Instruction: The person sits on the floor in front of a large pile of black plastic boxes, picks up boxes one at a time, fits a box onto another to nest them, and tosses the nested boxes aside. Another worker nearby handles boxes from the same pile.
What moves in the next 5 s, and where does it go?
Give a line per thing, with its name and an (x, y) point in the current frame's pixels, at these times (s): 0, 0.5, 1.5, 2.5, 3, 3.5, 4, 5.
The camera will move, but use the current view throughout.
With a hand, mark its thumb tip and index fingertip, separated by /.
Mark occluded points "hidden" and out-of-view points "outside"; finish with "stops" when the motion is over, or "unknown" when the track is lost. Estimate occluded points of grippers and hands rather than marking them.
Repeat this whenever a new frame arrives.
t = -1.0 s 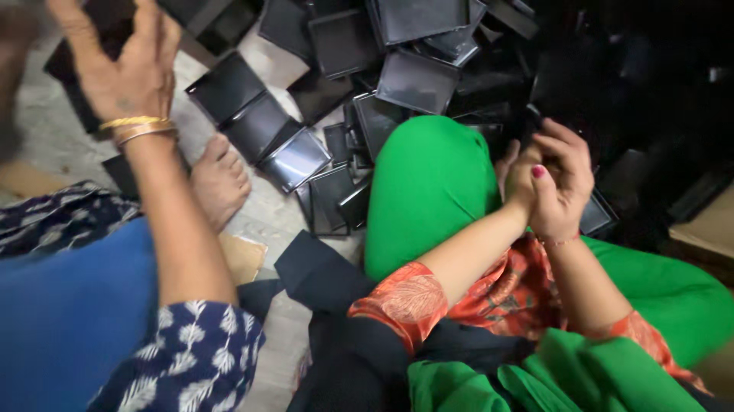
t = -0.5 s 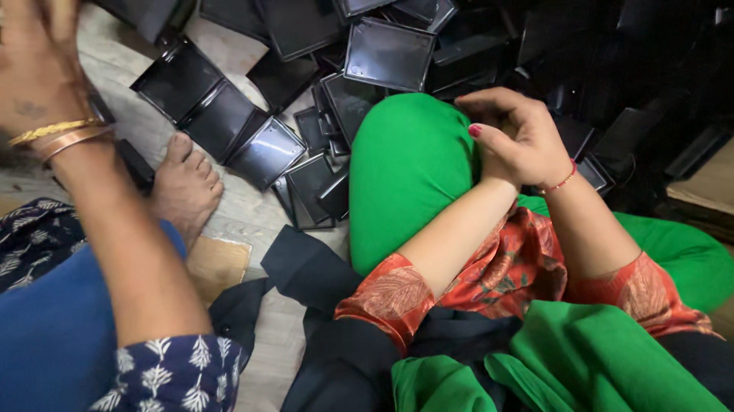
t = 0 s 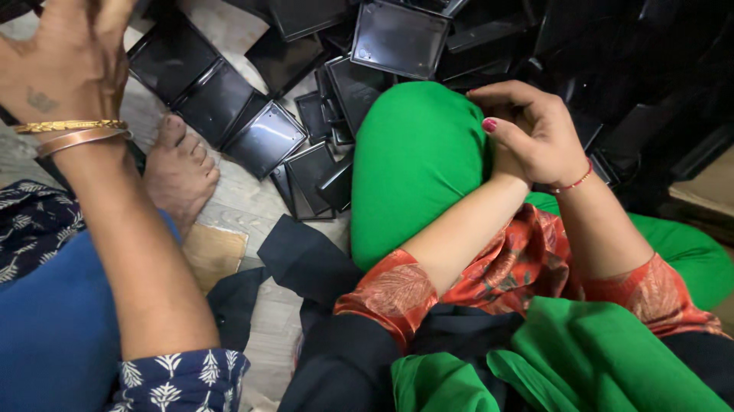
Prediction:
black plastic box half: hidden hidden hidden hidden outside (586, 228) (610, 259) (645, 301)
black plastic box half: hidden hidden hidden hidden (623, 169) (606, 246) (672, 311) (657, 308)
left hand: (508, 82)/(511, 71) (493, 73)/(494, 66) (512, 81)/(517, 91) (402, 75)/(399, 44) outside (593, 255)/(600, 185) (609, 307)/(623, 213) (623, 345)/(640, 243)
right hand: (490, 126)/(477, 94) (492, 124)/(477, 93) (501, 94)/(487, 106) (496, 90)/(501, 67) (632, 199)/(659, 159) (580, 256)/(638, 218) (638, 329)/(704, 309) (632, 351)/(688, 323)

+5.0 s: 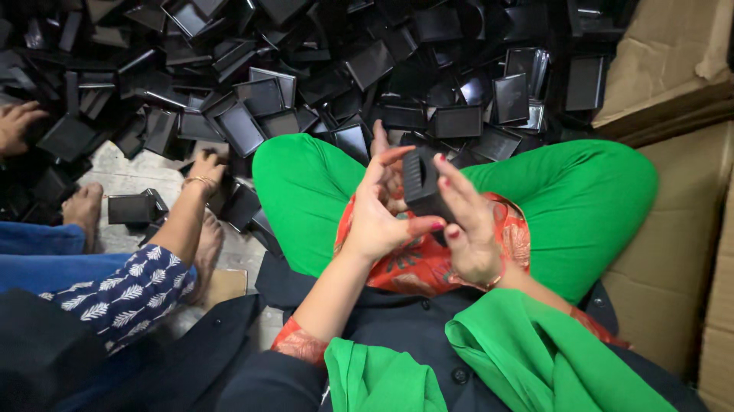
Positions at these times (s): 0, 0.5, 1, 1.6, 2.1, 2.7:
black plastic box half: (417, 181) (417, 205) hidden hidden hidden hidden
black plastic box half: (435, 183) (423, 199) hidden hidden hidden hidden
black plastic box half: hidden hidden hidden (408, 142) (413, 128) (433, 120)
left hand: (436, 226)/(409, 148) (416, 207)/(395, 179) outside (397, 127)/(395, 125) (420, 127)/(386, 111) (410, 123)/(393, 115)
right hand: (446, 228)/(439, 178) (427, 228)/(420, 201) (433, 178)/(428, 166) (408, 151)/(411, 124) (420, 153)/(412, 144) (440, 117)/(442, 105)

